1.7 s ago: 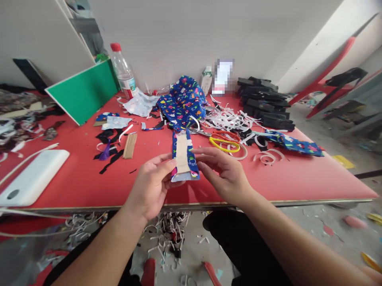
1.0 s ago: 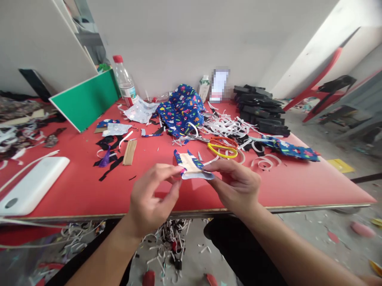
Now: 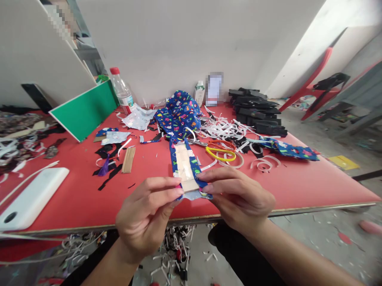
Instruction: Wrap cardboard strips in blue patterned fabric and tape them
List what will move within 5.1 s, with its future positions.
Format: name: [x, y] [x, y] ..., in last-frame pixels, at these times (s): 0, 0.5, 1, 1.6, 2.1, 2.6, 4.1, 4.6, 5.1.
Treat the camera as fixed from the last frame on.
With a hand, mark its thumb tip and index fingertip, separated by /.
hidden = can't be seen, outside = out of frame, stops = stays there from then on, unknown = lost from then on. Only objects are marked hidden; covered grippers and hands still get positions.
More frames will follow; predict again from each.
cardboard strip wrapped in blue patterned fabric: [185, 168] [183, 162] [181, 157] [178, 152] [176, 149] [172, 149] [170, 154] [187, 150] [195, 157]
left hand: [171, 197]/[181, 195] [179, 181]/[180, 188] [177, 172]/[170, 180] [187, 176]/[172, 164] [182, 175]/[175, 166] [184, 175]/[179, 169] [178, 171]/[181, 166] [180, 170]/[178, 172] [176, 173]/[176, 174]
right hand: [203, 190]/[203, 192] [197, 177]/[200, 185] [191, 176]/[193, 182] [192, 177]/[192, 182] [185, 180]/[189, 175] [188, 180]/[188, 181] [190, 173]/[192, 166] [189, 176]/[189, 171] [191, 172]/[189, 172]

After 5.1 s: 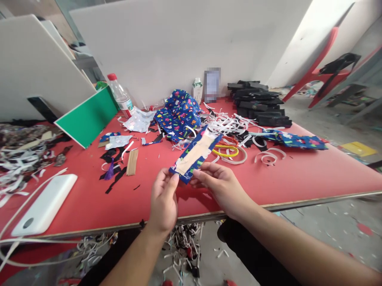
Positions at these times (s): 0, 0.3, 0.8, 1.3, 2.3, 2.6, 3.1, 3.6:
cardboard strip wrapped in blue patterned fabric: [195, 155] [201, 169] [199, 177] [196, 175] [195, 176] [189, 202] [188, 199] [192, 195]
left hand: [177, 172]/[179, 173] [155, 174]/[174, 181] [167, 172]/[177, 184] [153, 170]/[167, 177] [165, 169]/[178, 170] [176, 171]/[180, 178] [185, 173]/[179, 177] [183, 170]/[185, 173]
right hand: [192, 170]/[191, 170] [182, 186]/[181, 186] [177, 191]/[171, 185] [176, 193]/[177, 191] [200, 163]/[200, 173] [193, 170]/[186, 184] [189, 174]/[191, 177] [193, 163]/[190, 169]

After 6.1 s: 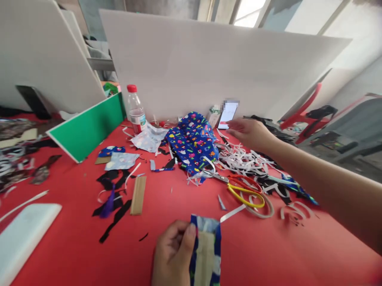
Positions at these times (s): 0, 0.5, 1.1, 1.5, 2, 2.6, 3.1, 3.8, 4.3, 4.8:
cardboard strip wrapped in blue patterned fabric: [205, 256] [192, 276] [184, 246] [195, 246] [191, 253] [204, 252] [205, 258] outside outside [220, 273]
thin roll of white tape: [260, 205] [260, 205] [257, 205] [288, 200] [223, 230] [234, 237] [238, 239] [234, 219] [240, 216] [250, 227]
left hand: [190, 225]/[194, 239] [179, 225]/[182, 231] [172, 212]/[183, 205] [190, 219]/[193, 206] [211, 247]/[193, 216] [218, 233]/[205, 212] [206, 226]/[204, 215] [213, 232]/[211, 225] [221, 252]/[213, 243] [214, 236]/[199, 230]
right hand: [224, 132]/[221, 127] [202, 163]/[201, 156] [252, 208]/[248, 197] [278, 198]/[265, 187] [238, 234]/[221, 206] [229, 249]/[220, 229] [228, 256]/[220, 223] [226, 227]/[223, 228] [239, 241]/[233, 248] [245, 225]/[237, 212]

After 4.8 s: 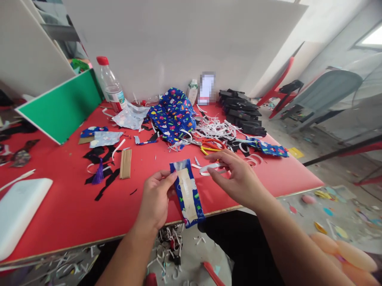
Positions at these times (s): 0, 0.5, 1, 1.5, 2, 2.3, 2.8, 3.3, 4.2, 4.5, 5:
cardboard strip wrapped in blue patterned fabric: [187, 194] [188, 193] [188, 196] [180, 193] [177, 199] [178, 186] [182, 195] [163, 187] [180, 190] [178, 189] [184, 196]
scissors with red and yellow handles: [207, 145] [207, 145] [207, 145] [207, 145] [210, 147] [206, 146] [232, 145] [225, 217] [227, 221] stops
thin roll of white tape: [213, 168] [208, 173] [203, 178] [207, 169] [179, 177] stops
left hand: [182, 172]/[175, 175] [184, 171]/[183, 174] [186, 174]/[184, 174] [177, 169]/[174, 172] [181, 171]/[174, 172] [194, 183]/[184, 177] [190, 203]/[177, 183] [175, 188]/[159, 172] [185, 194]/[177, 181] [184, 194]/[175, 178] [184, 199]/[185, 178]
right hand: [207, 166]/[203, 159] [195, 176]/[189, 176] [194, 181]/[182, 172] [210, 154]/[205, 151] [218, 151]/[212, 145] [206, 149]/[207, 144] [231, 150]/[238, 139] [228, 264]/[215, 222] [224, 242]/[217, 234] [222, 238]/[223, 236] [230, 250]/[219, 230]

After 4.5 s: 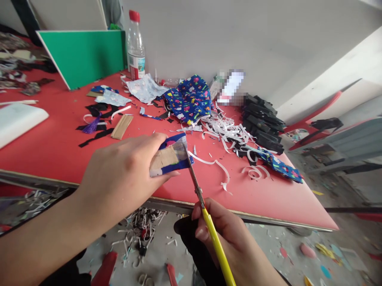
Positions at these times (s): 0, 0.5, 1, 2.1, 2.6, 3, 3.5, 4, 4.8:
cardboard strip wrapped in blue patterned fabric: [162, 159] [166, 167] [164, 165] [169, 172] [164, 162] [167, 165] [165, 164] [168, 167] [175, 173]
scissors with red and yellow handles: [204, 208] [205, 207] [206, 207] [209, 206] [212, 210] [209, 211] [211, 211] [215, 208] [211, 210]
left hand: [167, 167]/[163, 146] [165, 171]/[173, 148] [165, 169]/[169, 145] [168, 173]/[178, 147] [162, 161]/[170, 134] [164, 162]/[173, 136] [165, 162]/[173, 135] [163, 166]/[176, 141] [161, 172]/[179, 147]
right hand: [190, 221]/[193, 226] [193, 233]/[191, 219] [194, 226]/[192, 224] [189, 218]/[200, 225] [197, 232]/[200, 219] [192, 223]/[201, 226] [191, 220]/[202, 229] [196, 228]/[201, 211] [194, 220]/[203, 227]

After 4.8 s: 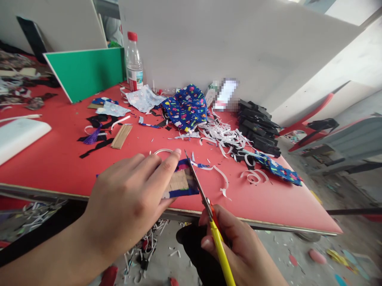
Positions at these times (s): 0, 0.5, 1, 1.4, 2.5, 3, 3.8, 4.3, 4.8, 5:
cardboard strip wrapped in blue patterned fabric: [173, 182] [172, 180] [181, 183] [189, 212] [136, 226] [163, 207] [183, 210] [180, 211] [178, 213] [174, 206]
scissors with red and yellow handles: [211, 218] [227, 199] [229, 185] stops
thin roll of white tape: [164, 156] [164, 156] [164, 156] [164, 156] [165, 145] [195, 193] [193, 229] [188, 236] hidden hidden
left hand: [160, 182]/[177, 157] [163, 180]/[178, 156] [184, 192]/[172, 175] [187, 178]/[189, 181] [142, 181]/[139, 184] [168, 180]/[169, 183] [183, 188]/[192, 185] [182, 191]/[190, 181] [180, 192]/[177, 209] [174, 184]/[166, 203]
right hand: [193, 229]/[204, 236] [214, 207]/[217, 210] [195, 186]/[180, 192] [197, 183]/[190, 186] [166, 153]/[159, 143] [196, 184]/[188, 198] [184, 187]/[185, 209] [182, 185]/[181, 205] [178, 193]/[185, 213] [185, 191]/[201, 215]

